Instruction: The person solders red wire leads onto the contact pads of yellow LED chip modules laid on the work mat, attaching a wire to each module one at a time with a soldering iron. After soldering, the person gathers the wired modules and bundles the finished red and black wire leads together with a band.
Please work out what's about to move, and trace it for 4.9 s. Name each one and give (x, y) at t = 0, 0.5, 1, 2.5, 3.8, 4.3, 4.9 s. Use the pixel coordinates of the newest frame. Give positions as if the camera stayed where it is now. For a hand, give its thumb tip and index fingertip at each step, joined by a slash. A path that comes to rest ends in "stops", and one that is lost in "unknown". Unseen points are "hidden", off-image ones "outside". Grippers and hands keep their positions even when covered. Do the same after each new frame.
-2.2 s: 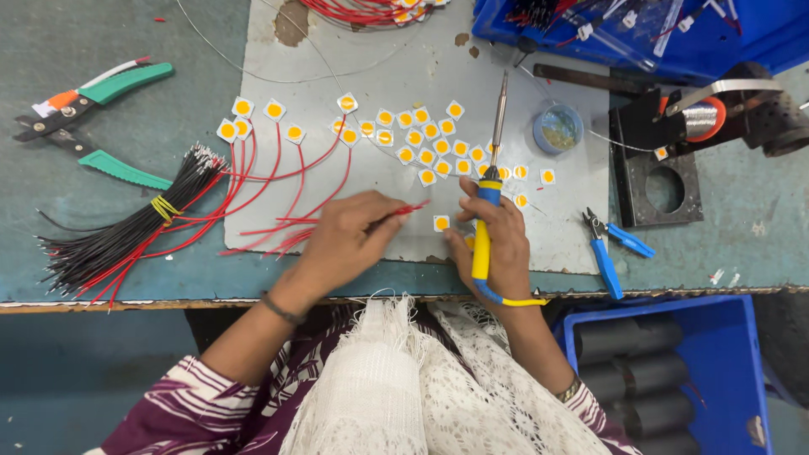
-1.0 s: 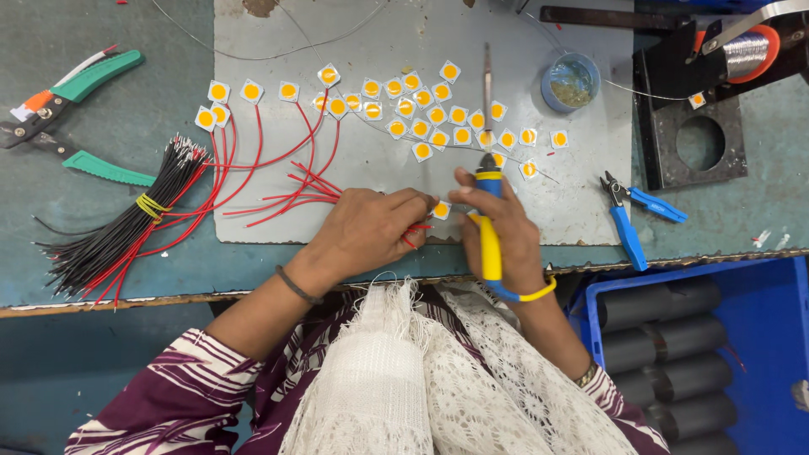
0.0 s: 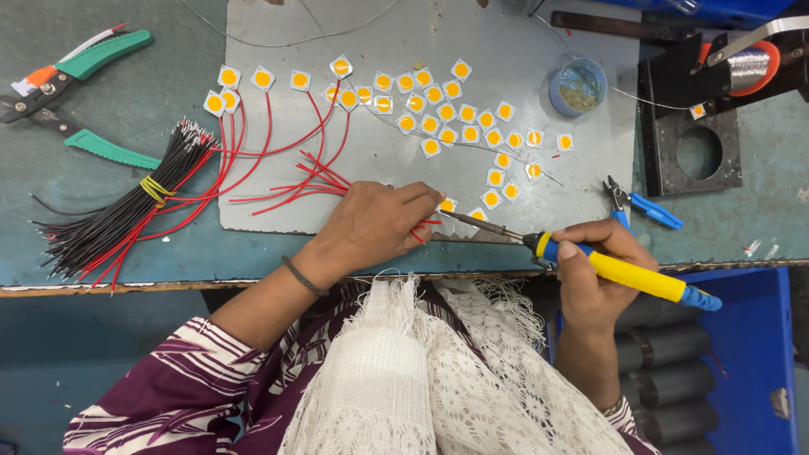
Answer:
yellow and blue soldering iron: (575, 258) (570, 257) (561, 260) (579, 253) (475, 168) (507, 176) (499, 197)
bunch of loose red wires: (363, 202) (365, 203) (364, 201) (363, 199) (316, 193) (355, 206) (347, 198)
yellow LED chip module: (446, 206) (448, 207) (446, 205) (444, 209) (383, 110) stops
yellow LED chip module: (431, 147) (431, 147) (431, 147) (431, 147) (438, 188) (443, 200) (443, 200)
left hand: (425, 221)/(435, 199) (426, 223)/(438, 200) (426, 222)/(435, 198) (422, 229)/(423, 211) (372, 177)/(375, 162) (414, 210)/(407, 200) (418, 213)/(417, 201)
right hand: (567, 240)/(565, 237) (554, 244)/(553, 237) (540, 245)/(541, 239) (557, 236)/(555, 231) (461, 205)/(454, 173) (469, 205)/(485, 182) (485, 217)/(489, 200)

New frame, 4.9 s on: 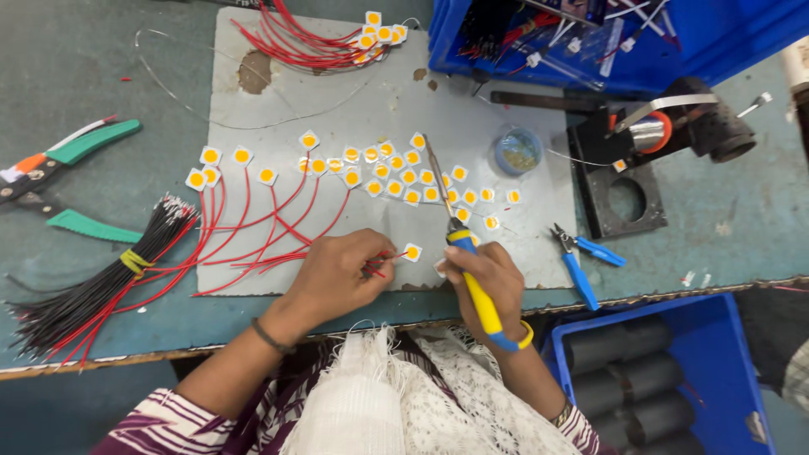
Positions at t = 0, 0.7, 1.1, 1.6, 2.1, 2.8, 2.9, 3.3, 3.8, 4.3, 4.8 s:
yellow and blue soldering iron: (463, 246) (548, 272) (543, 275) (534, 292) (521, 292) (510, 295) (522, 294) (518, 294) (517, 277) (535, 280) (479, 261)
bunch of loose red wires: (322, 255) (324, 258) (327, 247) (331, 247) (330, 247) (331, 247) (331, 247) (330, 247) (324, 250) (354, 270) (354, 270)
yellow LED chip module: (412, 253) (412, 253) (410, 250) (410, 249) (411, 249) (411, 251) (412, 250) (413, 250) (404, 193) (414, 216) (414, 216)
left hand: (390, 265)/(389, 254) (391, 265)/(389, 262) (387, 265)/(401, 247) (391, 276)/(401, 245) (393, 274)/(402, 244) (390, 279)/(402, 246) (392, 276)/(403, 245) (391, 276)/(401, 247) (385, 253)/(385, 228) (416, 267)/(422, 252) (408, 281)/(396, 273)
right hand: (453, 265)/(453, 250) (572, 280)/(558, 256) (559, 277)/(556, 258) (538, 288)/(537, 279) (521, 286)/(522, 277) (501, 290)/(503, 280) (514, 286)/(515, 277) (512, 289)/(512, 279) (515, 321)/(516, 277) (527, 323)/(532, 283) (445, 285)/(461, 269)

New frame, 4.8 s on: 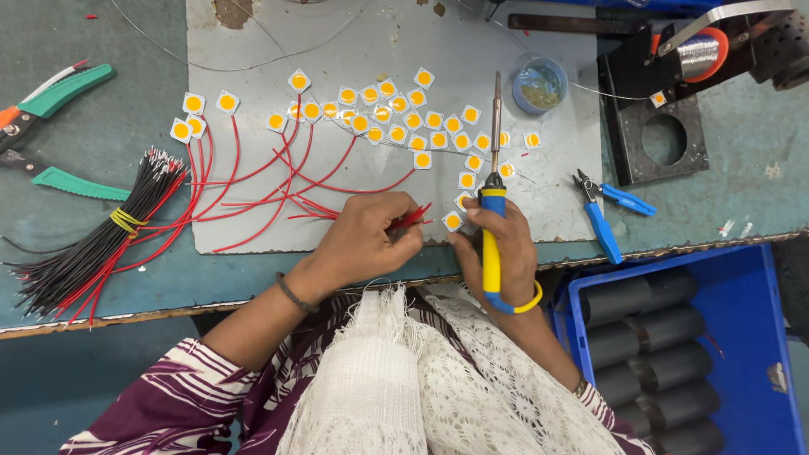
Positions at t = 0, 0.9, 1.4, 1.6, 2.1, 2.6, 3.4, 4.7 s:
yellow and blue soldering iron: (493, 206) (548, 231) (593, 283) (579, 281) (574, 280) (574, 274) (544, 213) (485, 208)
bunch of loose red wires: (360, 219) (368, 215) (369, 216) (369, 217) (369, 217) (370, 215) (320, 201) (366, 213)
yellow LED chip module: (453, 221) (451, 229) (452, 227) (453, 227) (453, 227) (452, 227) (387, 133) (397, 139)
yellow LED chip module: (464, 201) (464, 201) (464, 201) (464, 201) (464, 201) (464, 201) (464, 201) (448, 224)
left hand: (417, 229)/(405, 222) (429, 243)/(436, 222) (432, 243)/(436, 224) (431, 246)/(435, 227) (432, 243)/(433, 229) (434, 243)/(430, 230) (384, 188)/(373, 164) (427, 239)/(427, 224)
right hand: (457, 233)/(474, 214) (533, 243)/(554, 216) (590, 280)/(589, 267) (570, 276)/(571, 264) (560, 271)/(560, 262) (563, 263)/(561, 259) (524, 237)/(531, 203) (451, 229)/(470, 206)

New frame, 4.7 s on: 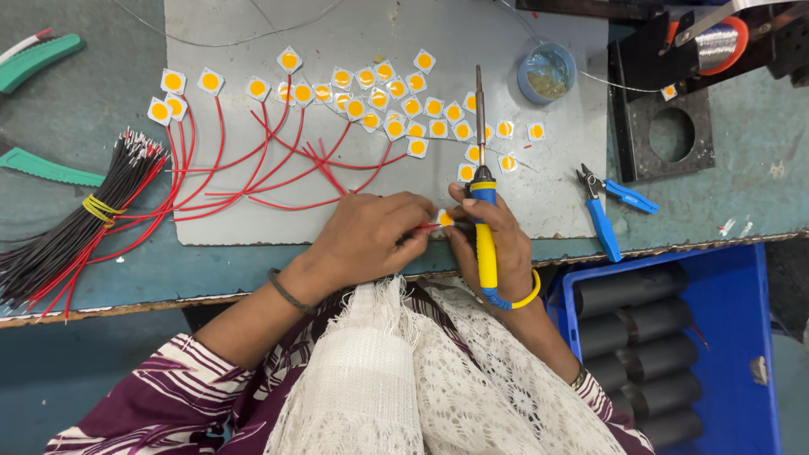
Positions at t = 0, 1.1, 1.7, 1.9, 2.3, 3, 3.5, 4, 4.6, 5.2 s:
yellow and blue soldering iron: (484, 205) (589, 278) (567, 275) (564, 283) (568, 285) (565, 230) (521, 194) (492, 206) (499, 194) (503, 195)
bunch of loose red wires: (360, 207) (360, 208) (359, 207) (358, 207) (357, 207) (337, 200) (259, 173) (353, 209) (348, 215) (348, 215)
yellow LED chip module: (445, 220) (445, 221) (446, 219) (445, 220) (445, 220) (431, 189) (335, 113) stops
yellow LED chip module: (484, 187) (484, 187) (484, 187) (484, 187) (484, 187) (484, 187) (481, 189) (449, 210) stops
left hand: (424, 236)/(424, 220) (425, 242)/(431, 216) (425, 239)/(428, 220) (424, 239)/(426, 223) (424, 242)/(424, 224) (410, 213)/(405, 196) (311, 151)/(304, 152) (413, 203)/(409, 191) (421, 227)/(416, 220) (421, 231)/(419, 225)
right hand: (449, 226)/(469, 204) (588, 272)/(587, 263) (558, 265)/(558, 256) (544, 272)/(546, 262) (546, 274)/(550, 265) (559, 269)/(571, 212) (481, 218)/(506, 204) (462, 223)/(475, 203) (462, 219)/(483, 195) (469, 220)/(486, 194)

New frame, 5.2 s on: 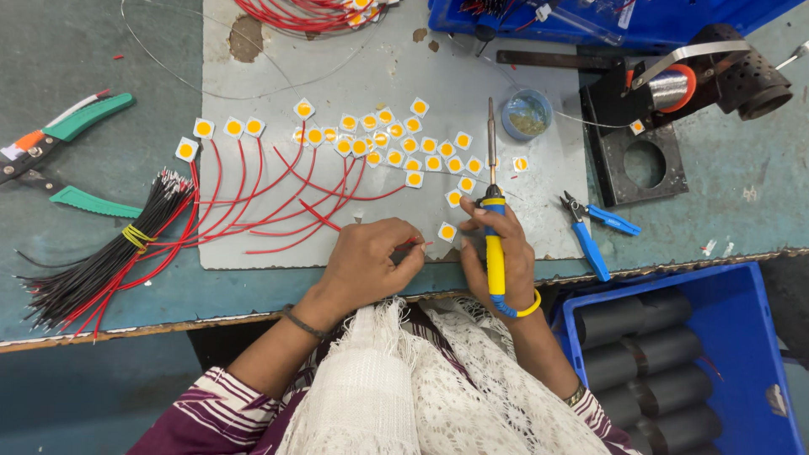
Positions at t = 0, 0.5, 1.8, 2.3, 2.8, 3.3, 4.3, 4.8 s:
yellow and blue soldering iron: (494, 215) (494, 214) (477, 229) (574, 253) (587, 282) (596, 282) (562, 293) (565, 292)
bunch of loose red wires: (354, 236) (355, 234) (367, 239) stops
right hand: (465, 240)/(479, 214) (460, 240)/(477, 210) (451, 254)/(461, 228) (567, 269)/(580, 233) (587, 276)/(580, 267) (599, 275)/(590, 269) (543, 288)/(540, 276) (547, 284)/(547, 273)

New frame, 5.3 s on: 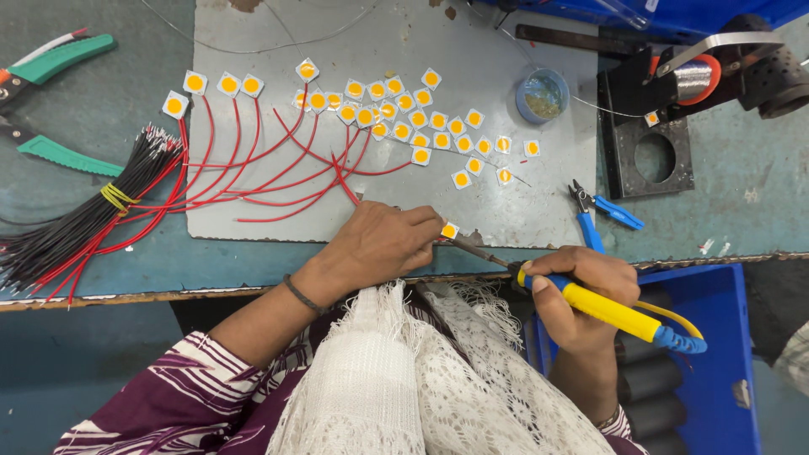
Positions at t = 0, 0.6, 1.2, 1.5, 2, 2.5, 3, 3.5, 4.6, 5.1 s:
yellow and blue soldering iron: (556, 288) (587, 281) (600, 284) (592, 256) (493, 173) (497, 200) (488, 189) (487, 191) (488, 192) (507, 196)
bunch of loose red wires: (367, 212) (367, 213) (366, 215) (341, 210) (308, 195) (347, 193) (374, 198) (377, 190) (383, 191) (384, 188)
yellow LED chip module: (449, 230) (448, 233) (447, 232) (417, 214) (365, 137) (375, 149) stops
yellow LED chip module: (461, 179) (461, 179) (461, 179) (461, 179) (462, 193) (464, 208) (455, 207) stops
left hand: (427, 244)/(428, 233) (427, 245)/(426, 234) (425, 243)/(429, 231) (404, 233)/(403, 221) (361, 178)/(365, 172) (412, 193)/(415, 182) (432, 215)/(432, 208) (435, 215)/(434, 208) (432, 220)/(434, 208) (434, 218)/(440, 204)
right hand: (538, 279)/(537, 268) (578, 273)/(575, 260) (592, 276)/(588, 265) (591, 263)/(594, 235) (486, 200)/(476, 178) (468, 224)/(484, 200) (459, 217)/(475, 191) (461, 210)/(471, 187) (458, 213)/(474, 190) (484, 210)/(492, 189)

